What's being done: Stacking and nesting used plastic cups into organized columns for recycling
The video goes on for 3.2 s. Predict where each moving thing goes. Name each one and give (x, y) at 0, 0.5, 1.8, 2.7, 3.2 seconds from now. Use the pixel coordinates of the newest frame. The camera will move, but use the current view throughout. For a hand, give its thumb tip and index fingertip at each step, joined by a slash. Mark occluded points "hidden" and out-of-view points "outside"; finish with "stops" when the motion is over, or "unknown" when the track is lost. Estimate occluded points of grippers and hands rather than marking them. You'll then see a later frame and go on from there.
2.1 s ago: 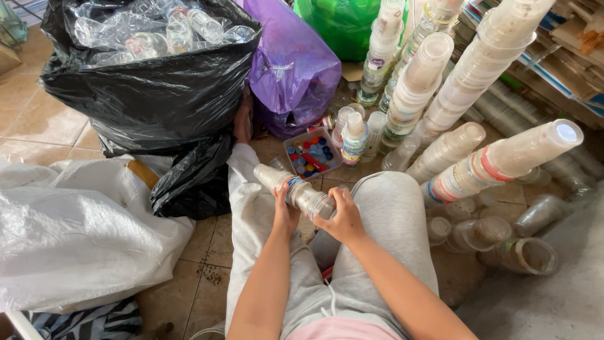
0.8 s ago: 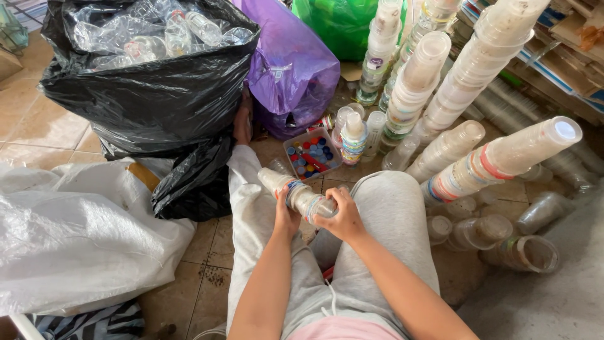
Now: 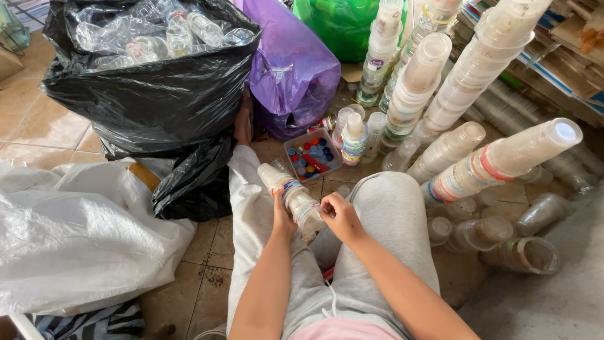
clear plastic cup: (311, 218) (311, 218) (317, 212) (323, 183) (316, 201)
right hand: (319, 212)/(323, 207) (320, 207)/(318, 208) (326, 200)/(328, 201) (334, 203)/(343, 199) (318, 223)/(324, 212)

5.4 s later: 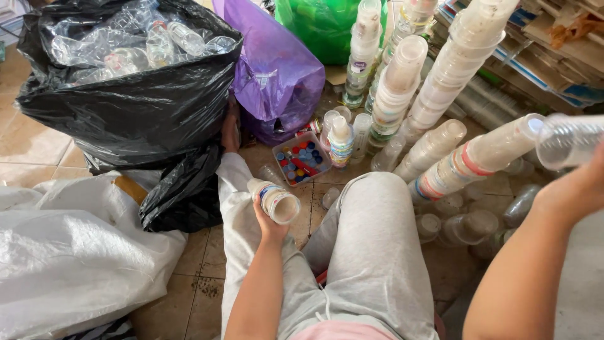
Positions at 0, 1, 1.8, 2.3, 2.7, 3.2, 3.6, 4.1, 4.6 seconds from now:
clear plastic cup: (573, 142) (533, 129) (537, 135) (543, 144) (541, 142) (536, 146) stops
left hand: (257, 197)/(270, 190) (257, 196)/(271, 189) (258, 195)/(273, 188) (260, 195)/(278, 189) (254, 197)/(270, 190) (257, 196)/(276, 192) (277, 187)/(282, 187) (275, 185)/(272, 187) (272, 186)/(269, 188)
right hand: (603, 146)/outside (549, 147)/(547, 122) (539, 145)/(550, 132) (537, 151)/(565, 135) (554, 167)/(551, 161) (354, 188)/(370, 179) (295, 223)/(315, 195) (298, 217)/(315, 193) (299, 219)/(318, 197)

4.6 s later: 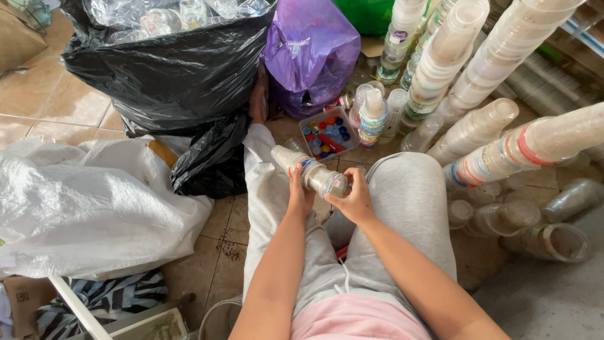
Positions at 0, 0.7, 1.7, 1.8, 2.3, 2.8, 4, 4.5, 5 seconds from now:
short stack of nested plastic cups: (305, 169) (302, 169) (302, 170) (303, 170) (302, 173) (298, 174) (295, 174) stops
clear plastic cup: (332, 183) (331, 184) (332, 184) (333, 184) (336, 186) (331, 188) (330, 193) (331, 194) (327, 200)
left hand: (299, 161)/(296, 163) (296, 162)/(300, 159) (292, 163)/(307, 166) (292, 163)/(307, 166) (292, 166)/(308, 167) (288, 168)/(302, 167) (282, 170)/(298, 169) (284, 171)/(297, 168) (279, 169)/(293, 168)
right hand: (326, 195)/(346, 174) (328, 196)/(341, 173) (330, 194)/(343, 174) (330, 194)/(344, 174) (328, 193)/(344, 174) (326, 202)/(337, 179) (324, 212)/(331, 182) (324, 209)/(332, 179) (329, 204)/(332, 189)

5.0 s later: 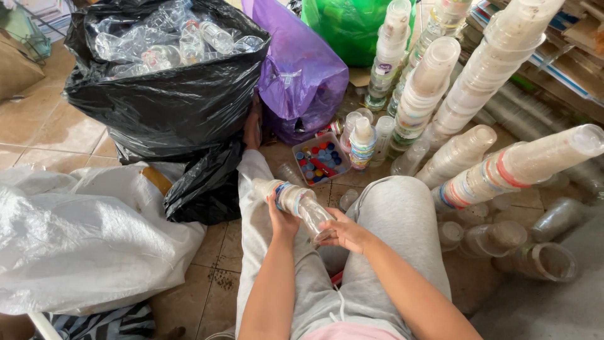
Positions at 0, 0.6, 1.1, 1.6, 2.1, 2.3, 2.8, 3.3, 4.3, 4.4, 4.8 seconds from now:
short stack of nested plastic cups: (282, 195) (280, 197) (283, 200) (282, 203) (284, 201) (284, 202) (286, 202) (288, 202) (292, 200) stops
tall cup column with red bands: (508, 170) (508, 170) (508, 170) (508, 170) (507, 170) (506, 173) (488, 170) (477, 170) (497, 173) stops
clear plastic cup: (317, 219) (323, 207) (358, 194) outside (570, 148) (566, 152) (537, 150) (521, 146) (556, 149) (557, 150) (560, 146)
right hand: (319, 223)/(322, 208) (329, 220)/(319, 210) (342, 214)/(352, 189) (586, 141)/outside (513, 159)/(572, 145) (509, 163)/(571, 152) (483, 155)/(547, 148) (475, 160)/(525, 145) (500, 161)/(570, 155) (502, 163)/(577, 160) (396, 195)/(439, 190)

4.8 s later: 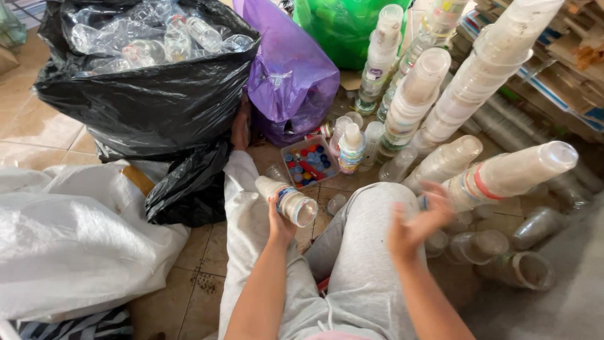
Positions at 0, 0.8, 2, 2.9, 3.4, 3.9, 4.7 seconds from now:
right hand: (391, 200)/(433, 196) (299, 222)/(319, 202) (301, 219)/(320, 199) (301, 222)/(321, 199) (302, 223)/(319, 199) (302, 226)/(318, 200) (303, 228)/(308, 196)

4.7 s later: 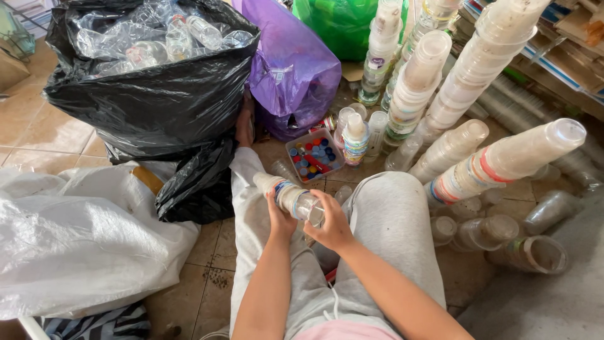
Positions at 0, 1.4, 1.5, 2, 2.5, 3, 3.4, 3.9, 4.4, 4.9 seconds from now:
clear plastic cup: (308, 208) (592, 152) (603, 136) (562, 126) (548, 131) (558, 132) stops
right hand: (306, 223)/(309, 191) (562, 168)/outside (573, 152)/outside (502, 154)/(559, 136) (492, 156)/(544, 141) (504, 156)/(575, 155) (360, 187)/(360, 186) (296, 220)/(315, 181) (302, 221)/(316, 192) (303, 219)/(316, 194)

